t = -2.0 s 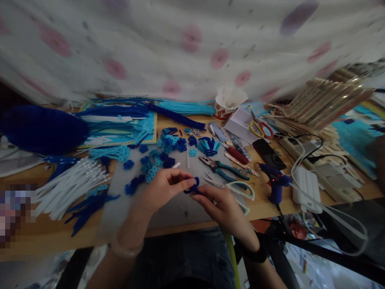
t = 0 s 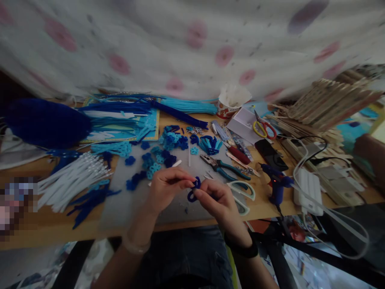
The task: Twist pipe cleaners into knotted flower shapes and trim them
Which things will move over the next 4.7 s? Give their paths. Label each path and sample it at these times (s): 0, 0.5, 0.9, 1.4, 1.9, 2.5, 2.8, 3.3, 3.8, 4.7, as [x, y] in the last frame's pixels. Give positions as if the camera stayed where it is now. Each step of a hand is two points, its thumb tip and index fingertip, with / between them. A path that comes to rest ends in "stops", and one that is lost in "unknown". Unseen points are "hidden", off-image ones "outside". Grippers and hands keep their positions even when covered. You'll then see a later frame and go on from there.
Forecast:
dark blue looped pipe cleaner knot: [194, 189] [193, 180] [192, 182] [192, 183] [189, 184] [182, 188] [179, 193] [177, 197] [175, 195] [176, 186]
left hand: [198, 182]/[194, 182] [193, 184]/[184, 172] [188, 181]/[185, 180] [189, 186]/[187, 181] [179, 178]/[182, 177] [180, 192]/[175, 188] [174, 185]/[173, 183] [174, 185]/[173, 193] [166, 188]/[169, 194] [168, 176]/[176, 180]
right hand: [194, 188]/[198, 203] [191, 179]/[188, 196] [189, 184]/[193, 196] [192, 183]/[193, 195] [187, 188]/[187, 200] [180, 187]/[181, 200] [172, 193]/[179, 211] [174, 199]/[181, 220] [172, 194]/[181, 220] [177, 193]/[178, 218]

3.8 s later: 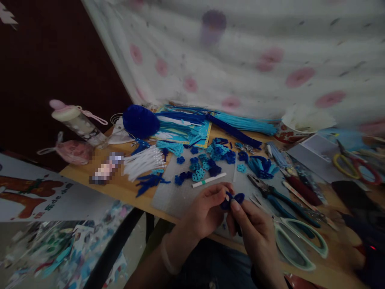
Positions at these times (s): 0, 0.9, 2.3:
left hand: [230, 192]/[224, 199] [226, 183]/[228, 190] [228, 192]/[231, 191]
right hand: [231, 199]/[232, 229] [231, 201]/[228, 226] [235, 199]/[228, 221]

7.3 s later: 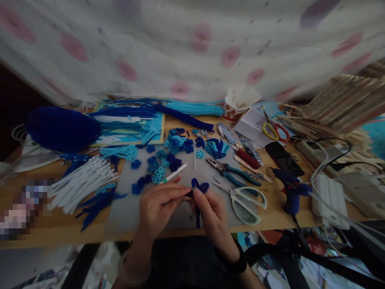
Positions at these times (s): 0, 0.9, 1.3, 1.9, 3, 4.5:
dark blue looped pipe cleaner knot: [198, 190] [193, 187] [186, 188] [190, 196] [193, 188] [194, 187]
left hand: [188, 191]/[194, 191] [184, 190]/[184, 182] [185, 183]/[185, 184] [196, 196]/[193, 203] [196, 188]/[196, 191] [198, 189]/[198, 188]
right hand: [196, 188]/[193, 213] [193, 188]/[188, 206] [184, 197]/[179, 204] [194, 203]/[188, 195] [200, 181]/[201, 191] [197, 179]/[201, 192]

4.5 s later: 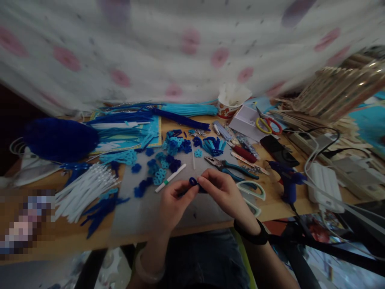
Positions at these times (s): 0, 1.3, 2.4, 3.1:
dark blue looped pipe cleaner knot: [194, 185] [192, 175] [191, 176] [192, 184]
left hand: [199, 186]/[199, 186] [196, 178]/[192, 176] [190, 175]/[189, 182] [191, 186]/[190, 194]
right hand: [196, 177]/[201, 189] [195, 189]/[195, 180] [201, 177]/[190, 184] [192, 194]/[195, 201]

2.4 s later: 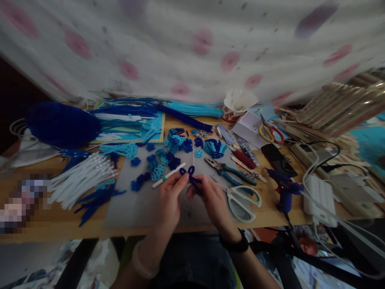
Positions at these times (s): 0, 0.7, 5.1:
dark blue looped pipe cleaner knot: [190, 175] [191, 183] [164, 179]
left hand: [190, 174]/[188, 181] [189, 184]/[188, 192] unknown
right hand: [200, 177]/[188, 183] [190, 192]/[192, 199] [164, 185]/[163, 189]

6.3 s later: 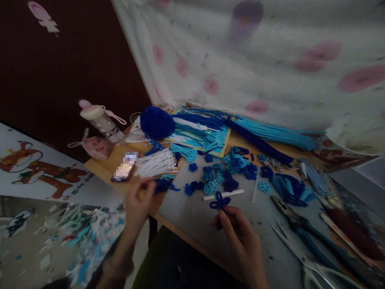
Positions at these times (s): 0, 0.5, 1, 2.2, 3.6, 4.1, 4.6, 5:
dark blue looped pipe cleaner knot: [220, 203] [220, 201] [225, 206] [239, 224] [251, 236] [255, 239] [259, 231] [258, 236]
left hand: [153, 184]/[153, 179] [223, 203]/[221, 209] [233, 209]/[228, 209] [243, 224]/[241, 218] [255, 244]/[250, 234] [258, 248]/[257, 238] [266, 235]/[263, 233] [269, 247]/[262, 241]
right hand: [220, 212]/[216, 215] [223, 218]/[217, 209] [237, 222]/[232, 221] [247, 230]/[252, 221] [262, 242]/[277, 245] [272, 244]/[287, 253] [283, 251]/[264, 238] [280, 255]/[263, 243]

